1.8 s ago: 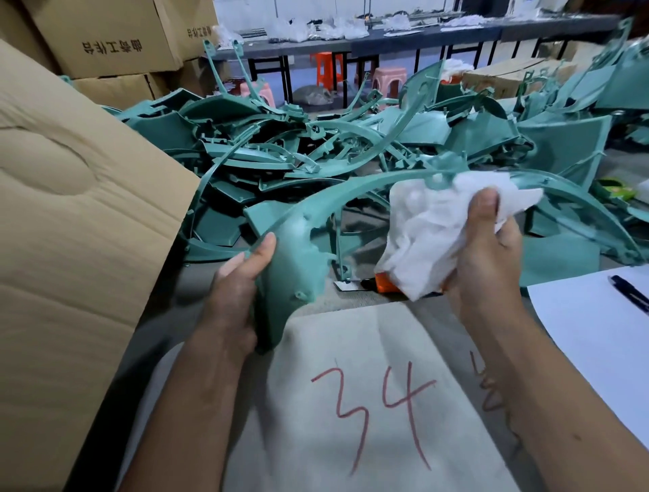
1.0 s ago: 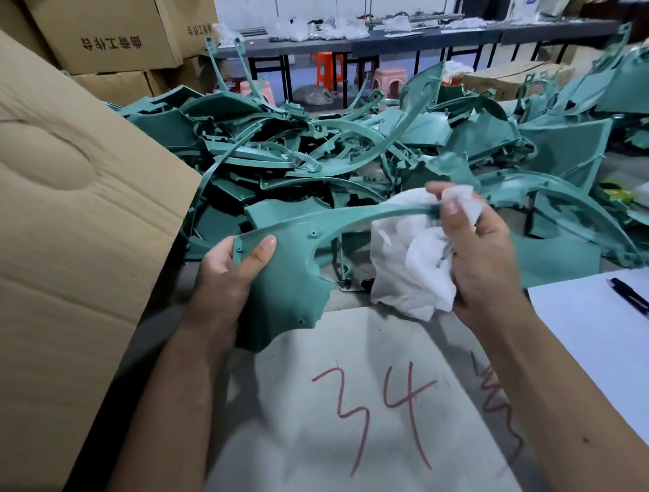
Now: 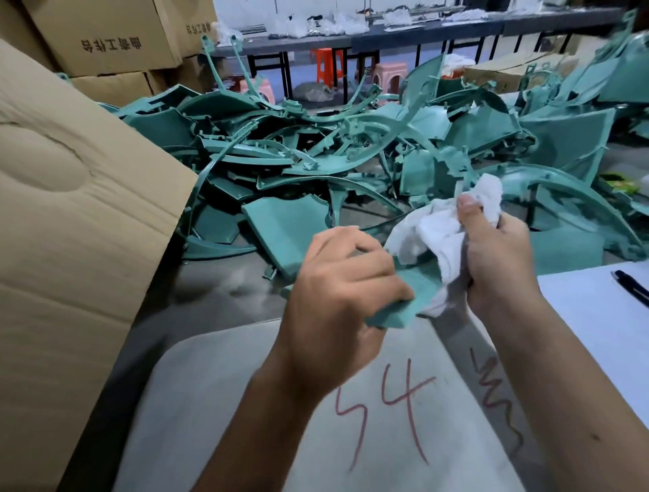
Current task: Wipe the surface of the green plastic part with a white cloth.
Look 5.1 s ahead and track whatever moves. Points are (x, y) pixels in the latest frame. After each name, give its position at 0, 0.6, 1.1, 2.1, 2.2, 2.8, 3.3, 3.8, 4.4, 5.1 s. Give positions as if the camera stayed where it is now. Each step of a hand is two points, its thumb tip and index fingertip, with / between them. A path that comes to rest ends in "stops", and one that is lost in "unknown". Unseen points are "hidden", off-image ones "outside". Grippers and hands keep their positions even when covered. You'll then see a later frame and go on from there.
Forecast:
green plastic part with curved arm: (411, 289) (327, 280) (326, 278) (315, 243) (322, 238) (311, 208) (282, 202) (301, 206) (289, 199) (316, 262)
white cloth: (441, 235) (415, 239) (406, 252) (382, 280) (389, 270) (357, 276) (321, 291) (356, 258) (337, 277) (394, 297)
left hand: (398, 285)/(400, 289) (298, 262)/(295, 247) (297, 263)/(292, 247) (305, 250)/(290, 225) (309, 240)/(295, 225) (299, 238)/(288, 229) (275, 231)/(260, 229) (252, 208)/(294, 205) (297, 241)/(289, 215) (312, 285)/(320, 253)
right hand: (460, 194)/(449, 206) (441, 193)/(424, 203) (434, 197)/(413, 223) (370, 228)/(390, 272) (390, 213)/(393, 262) (358, 235)/(356, 248) (331, 255)/(306, 273) (361, 262)/(369, 268) (347, 247)/(349, 249) (409, 208)/(381, 226)

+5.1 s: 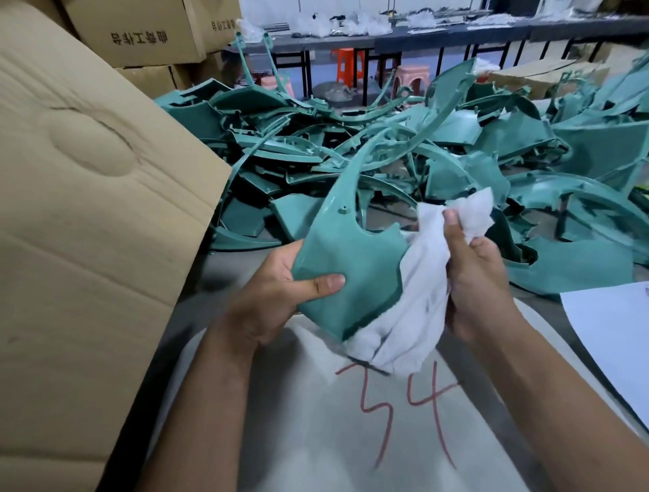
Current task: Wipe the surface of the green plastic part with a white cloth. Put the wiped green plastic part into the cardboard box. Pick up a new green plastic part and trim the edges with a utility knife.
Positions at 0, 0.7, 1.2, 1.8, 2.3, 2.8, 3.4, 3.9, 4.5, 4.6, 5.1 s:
green plastic part with curved arm: (350, 259) (352, 305) (347, 308) (304, 233) (407, 92) outside outside stops
white cloth: (418, 299) (416, 306) (450, 270) (381, 375) (360, 373) stops
green plastic part with curved arm: (296, 213) (296, 213) (296, 213) (296, 213) (296, 213) hidden hidden (340, 219) (266, 134) (321, 141) (370, 271)
left hand: (345, 281)/(353, 250) (357, 299)/(364, 269) (330, 301)/(352, 272) (257, 228)/(279, 227) outside unknown
right hand: (445, 210)/(415, 227) (392, 247)/(389, 260) (477, 203)/(462, 229) (382, 253)/(378, 288) (439, 140)/(445, 182) outside outside (384, 220)/(384, 197) (359, 222)/(377, 221) (358, 193)/(371, 210) (387, 265)/(378, 252)

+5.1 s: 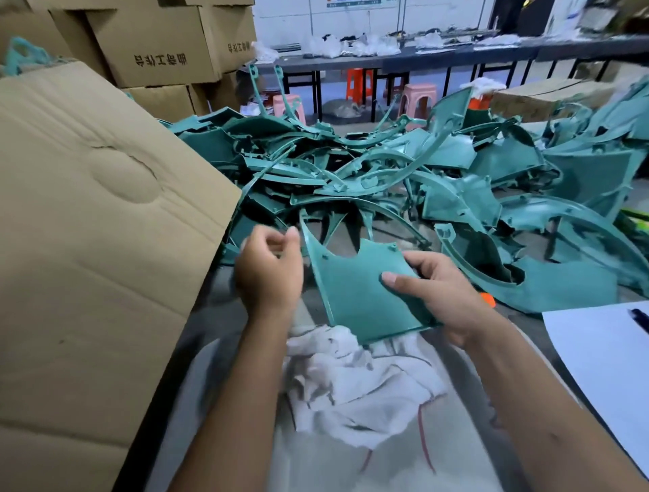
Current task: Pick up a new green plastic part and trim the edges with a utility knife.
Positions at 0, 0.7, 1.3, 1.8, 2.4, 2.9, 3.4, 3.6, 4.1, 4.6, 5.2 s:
green plastic part with curved arm: (363, 287) (327, 236) (318, 278) (322, 274) (317, 274) (316, 277) (322, 275) (314, 278) (302, 273) (288, 270) (284, 267)
orange utility knife: (486, 300) (414, 294) (361, 265) (364, 257) (380, 280) (363, 269) (371, 259) (363, 274) (350, 284) (368, 295) (370, 289)
left hand: (292, 228)/(286, 245) (295, 242)/(301, 217) (283, 243)/(301, 266) (299, 247)/(315, 272) (300, 251)/(310, 272) (296, 249)/(310, 271) (299, 248)/(313, 273) (293, 250)/(305, 271) (292, 256)/(300, 267) (244, 241)/(256, 268) (231, 240)/(246, 268)
right hand: (379, 281)/(372, 269) (398, 300)/(404, 286) (367, 264)/(364, 280) (369, 259)/(374, 280) (376, 269)/(381, 298) (361, 273)/(357, 267) (369, 259)/(370, 267) (357, 276)/(355, 278) (344, 286)/(344, 296) (352, 294)/(365, 308) (355, 289)/(366, 298)

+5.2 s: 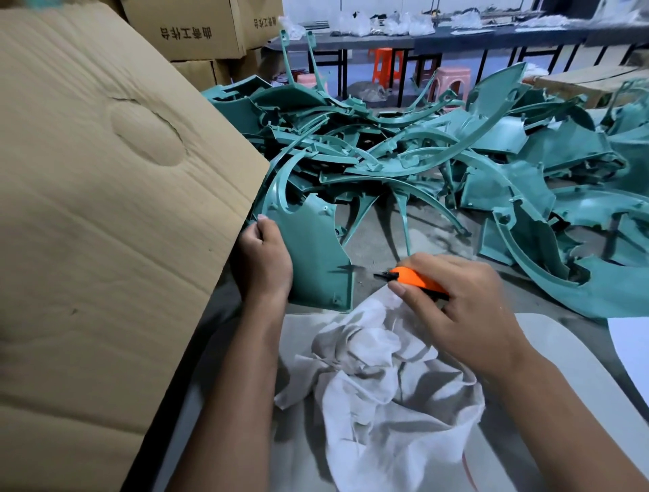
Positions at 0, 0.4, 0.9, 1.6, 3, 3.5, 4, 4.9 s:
green plastic part with curved arm: (312, 249) (310, 243) (318, 249) (350, 254) (364, 264) hidden hidden hidden
orange utility knife: (411, 279) (397, 302) (403, 288) (440, 259) (423, 255) (464, 238) hidden hidden
left hand: (257, 216)/(272, 247) (267, 220)/(278, 238) (289, 223)/(300, 238) (346, 225)/(349, 254) (365, 237)/(366, 261) unknown
right hand: (394, 279)/(404, 289) (377, 301)/(386, 311) (384, 285)/(391, 297) (424, 250)/(440, 283) (412, 254)/(420, 280) (455, 234)/(457, 257) unknown

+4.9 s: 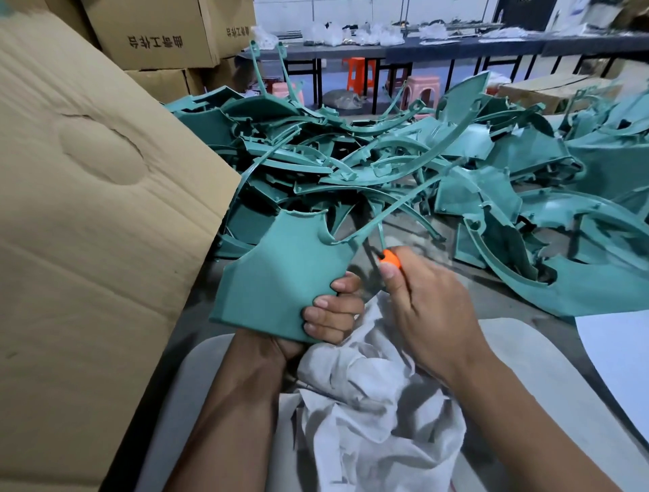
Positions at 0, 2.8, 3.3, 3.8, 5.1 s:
green plastic part with curved arm: hidden hidden hidden (290, 250) (434, 294)
orange utility knife: hidden (379, 272) (382, 266) (406, 273) (440, 338)

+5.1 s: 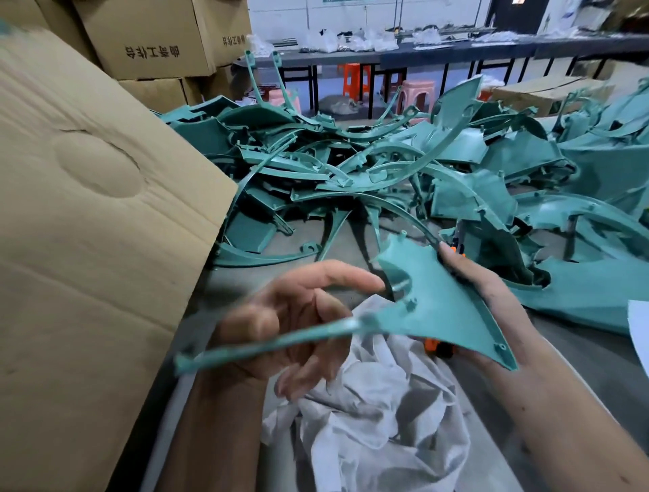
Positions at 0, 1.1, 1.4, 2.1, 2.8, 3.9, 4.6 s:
green plastic part with curved arm: (431, 299) (353, 262) (339, 265) (382, 240) (354, 239) (386, 268) (366, 236)
orange utility knife: (438, 343) (446, 290) (420, 285) (452, 269) (388, 285) (466, 260) (413, 263)
left hand: (311, 306)/(387, 283) (350, 328)/(386, 321) (309, 260)/(306, 285) (346, 256)/(340, 254) (332, 273)/(335, 278) (326, 275)/(334, 250) (344, 255)/(350, 245)
right hand: (437, 246)/(424, 256) (416, 272)/(423, 262) (386, 275)/(385, 263) (422, 252)/(429, 261) (378, 281)/(389, 311) (428, 239)/(442, 262) (404, 260)/(404, 293)

